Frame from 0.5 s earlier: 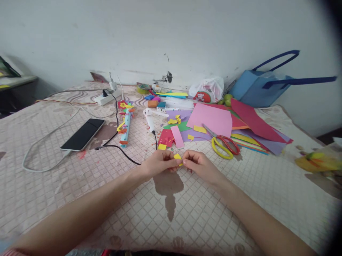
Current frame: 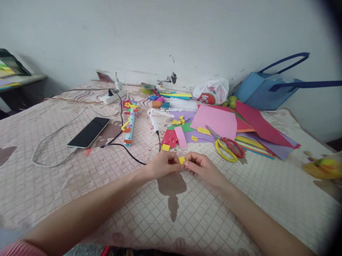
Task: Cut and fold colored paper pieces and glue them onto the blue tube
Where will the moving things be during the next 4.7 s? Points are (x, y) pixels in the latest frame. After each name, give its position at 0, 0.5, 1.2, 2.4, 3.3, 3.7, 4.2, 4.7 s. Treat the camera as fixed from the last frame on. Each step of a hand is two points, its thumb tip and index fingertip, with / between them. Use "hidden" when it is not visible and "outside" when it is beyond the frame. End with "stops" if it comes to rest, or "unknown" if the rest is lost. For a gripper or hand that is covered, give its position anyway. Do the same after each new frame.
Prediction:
small folded yellow paper piece: (182, 160) (183, 158) (182, 165) (191, 148) (190, 151) (189, 153) (191, 155) (189, 152)
left hand: (187, 168)/(180, 169) (186, 165)/(181, 167) (184, 159)/(180, 165) (166, 151)/(175, 151) (183, 163)/(177, 166) (185, 172)/(181, 172) (177, 168)/(180, 168) (179, 160)/(180, 163)
right hand: (184, 162)/(188, 167) (184, 161)/(189, 166) (183, 164)/(186, 168) (190, 149)/(192, 154) (191, 152)/(193, 157) (190, 152)/(190, 157) (191, 152)/(192, 158) (191, 150)/(194, 157)

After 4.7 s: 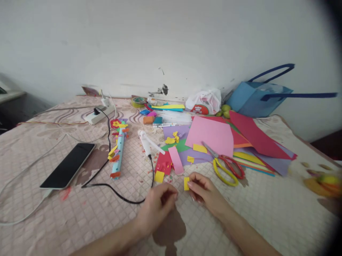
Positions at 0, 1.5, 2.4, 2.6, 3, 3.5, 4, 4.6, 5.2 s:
small folded yellow paper piece: (186, 183) (179, 194) (178, 198) (177, 199) (176, 201) (176, 193) (176, 194) (178, 190) (175, 189)
left hand: (175, 195)/(177, 198) (180, 197)/(176, 204) (178, 193)/(175, 199) (177, 193)/(174, 199) (178, 195)/(175, 199) (177, 192)/(173, 196) (178, 193)/(174, 197) (178, 191)/(174, 193) (173, 189)/(174, 185)
right hand: (188, 182)/(192, 189) (181, 191)/(183, 196) (177, 195)/(181, 197) (177, 195)/(181, 198) (176, 197)/(180, 201) (180, 191)/(180, 196) (180, 192)/(180, 194) (181, 192)/(181, 192) (185, 194)/(177, 194)

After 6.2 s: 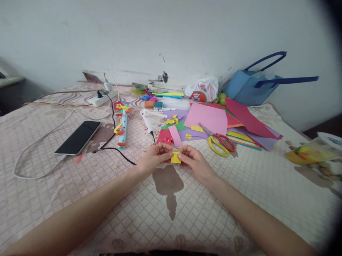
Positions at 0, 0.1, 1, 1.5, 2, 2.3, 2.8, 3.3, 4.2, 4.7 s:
right hand: (178, 155)/(180, 155) (179, 155)/(180, 152) (180, 157)/(179, 154) (178, 159)/(178, 155) (179, 158)/(177, 156) (179, 158)/(177, 156) (179, 158)/(176, 159) (178, 159)/(176, 156) (180, 159)/(175, 159) (179, 159)/(176, 160)

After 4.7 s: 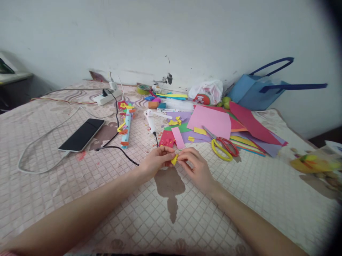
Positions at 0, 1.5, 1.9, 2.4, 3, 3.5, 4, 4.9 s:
left hand: (177, 154)/(174, 153) (177, 157)/(175, 154) (177, 156)/(176, 155) (178, 159)/(175, 152) (179, 159)/(176, 155) (175, 160)/(178, 160) (175, 161)/(178, 162) (175, 162)/(178, 163)

